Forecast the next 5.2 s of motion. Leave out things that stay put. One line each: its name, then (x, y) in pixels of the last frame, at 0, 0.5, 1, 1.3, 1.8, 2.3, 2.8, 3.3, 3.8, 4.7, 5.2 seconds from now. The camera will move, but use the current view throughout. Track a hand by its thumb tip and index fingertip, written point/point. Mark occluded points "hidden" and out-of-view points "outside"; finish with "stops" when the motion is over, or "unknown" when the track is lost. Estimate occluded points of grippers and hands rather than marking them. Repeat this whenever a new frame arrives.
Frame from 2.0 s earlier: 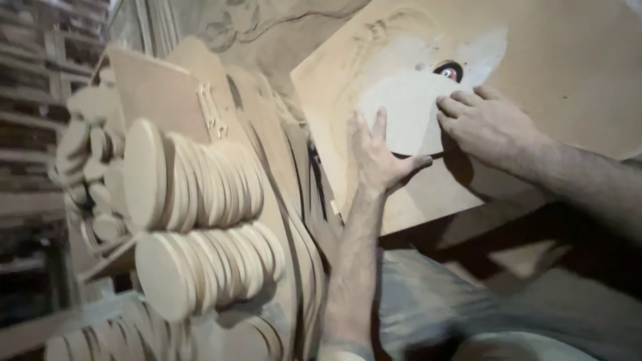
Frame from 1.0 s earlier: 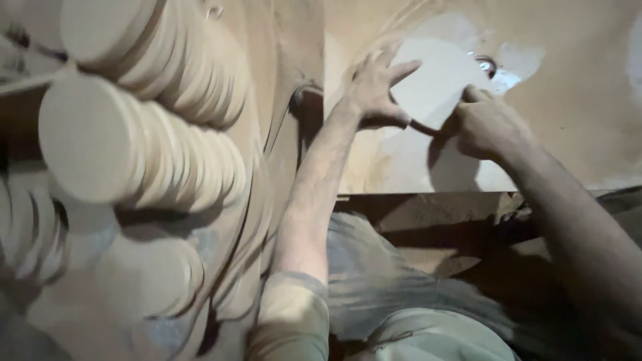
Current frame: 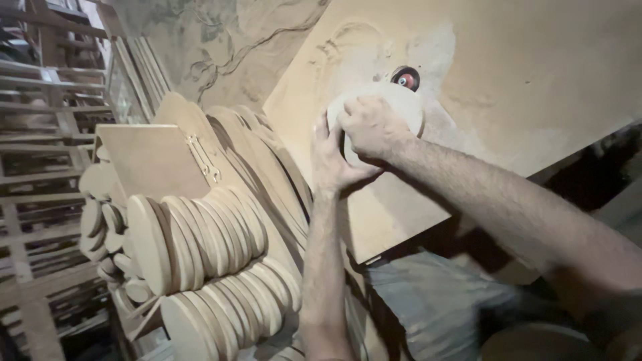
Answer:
oval wooden board: (376, 124) (373, 123) (372, 115) (375, 122) (384, 121) (380, 122) (375, 117) (375, 113) (369, 110) (393, 126) (378, 119)
left hand: (382, 166)/(345, 111) (392, 155)/(341, 128) (389, 153)/(344, 144) (397, 175)/(363, 132) (402, 160)/(379, 152) (401, 184)/(385, 148) (404, 164)/(378, 133) (400, 154)/(378, 128) (393, 145)/(370, 127) (360, 144)/(351, 125) (361, 95)/(357, 75)
right hand: (358, 139)/(349, 126) (345, 131)/(340, 125) (340, 129)/(337, 124) (341, 139)/(339, 130) (339, 120)/(335, 116) (335, 121)/(332, 119) (330, 116)/(326, 114) (326, 105)/(323, 106) (323, 101)/(322, 103) (367, 114)/(365, 103) (358, 108)/(356, 101)

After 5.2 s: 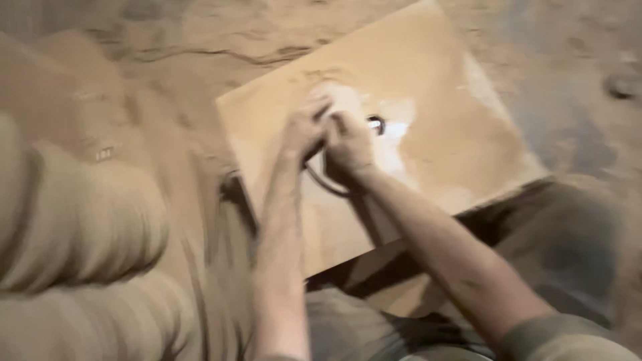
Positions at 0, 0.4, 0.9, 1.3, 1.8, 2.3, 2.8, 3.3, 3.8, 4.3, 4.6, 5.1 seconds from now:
oval wooden board: (337, 142) (345, 140) (348, 131) (347, 143) (345, 144) (345, 149) (346, 154) (346, 148) (371, 160) (363, 146) (361, 151) (368, 159)
left hand: (325, 118)/(326, 101) (329, 119)/(327, 102) (327, 117)/(322, 99) (319, 133)/(311, 117) (313, 144)/(299, 130) (323, 167)/(298, 151) (356, 187)/(319, 171) (366, 200)/(336, 144) (387, 205)/(355, 158) (379, 190)/(350, 163) (366, 177)/(347, 163) (360, 209)/(346, 151)
right hand: (331, 123)/(329, 117) (334, 117)/(333, 114) (330, 116)/(332, 111) (327, 130)/(328, 124) (321, 136)/(325, 128) (321, 138)/(327, 134) (317, 142)/(325, 136) (314, 139)/(319, 134) (345, 141)/(347, 135) (337, 133)/(337, 131) (336, 133)/(336, 129) (343, 125)/(341, 124)

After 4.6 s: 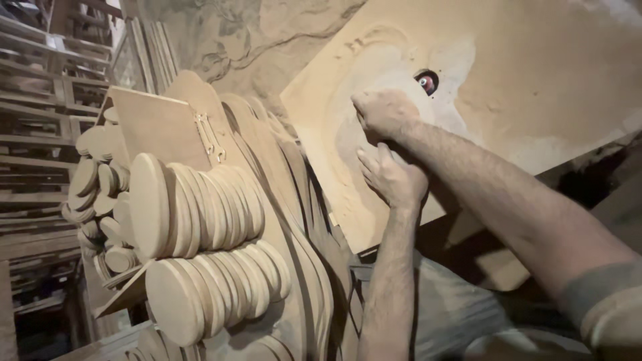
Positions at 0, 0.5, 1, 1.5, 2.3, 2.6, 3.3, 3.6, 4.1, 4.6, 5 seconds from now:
oval wooden board: (393, 125) (398, 134) (393, 131) (384, 121) (402, 117) (407, 109) (380, 116) (376, 112) (377, 119) (365, 118) (375, 115)
left hand: (404, 152)/(382, 140) (396, 186)/(373, 130) (403, 183)/(365, 136) (405, 168)/(361, 129) (423, 162)/(374, 121) (410, 159)/(374, 111) (400, 142)/(359, 116) (391, 149)/(353, 123) (391, 156)/(356, 128) (366, 156)/(348, 100) (381, 154)/(344, 106)
right hand: (362, 113)/(363, 108) (365, 105)/(366, 103) (354, 117)/(355, 109) (351, 108)/(354, 104) (374, 102)/(376, 101) (377, 93)/(380, 91) (358, 108)/(361, 105) (350, 107)/(357, 105) (358, 110)/(362, 106) (351, 107)/(356, 103) (347, 107)/(351, 103)

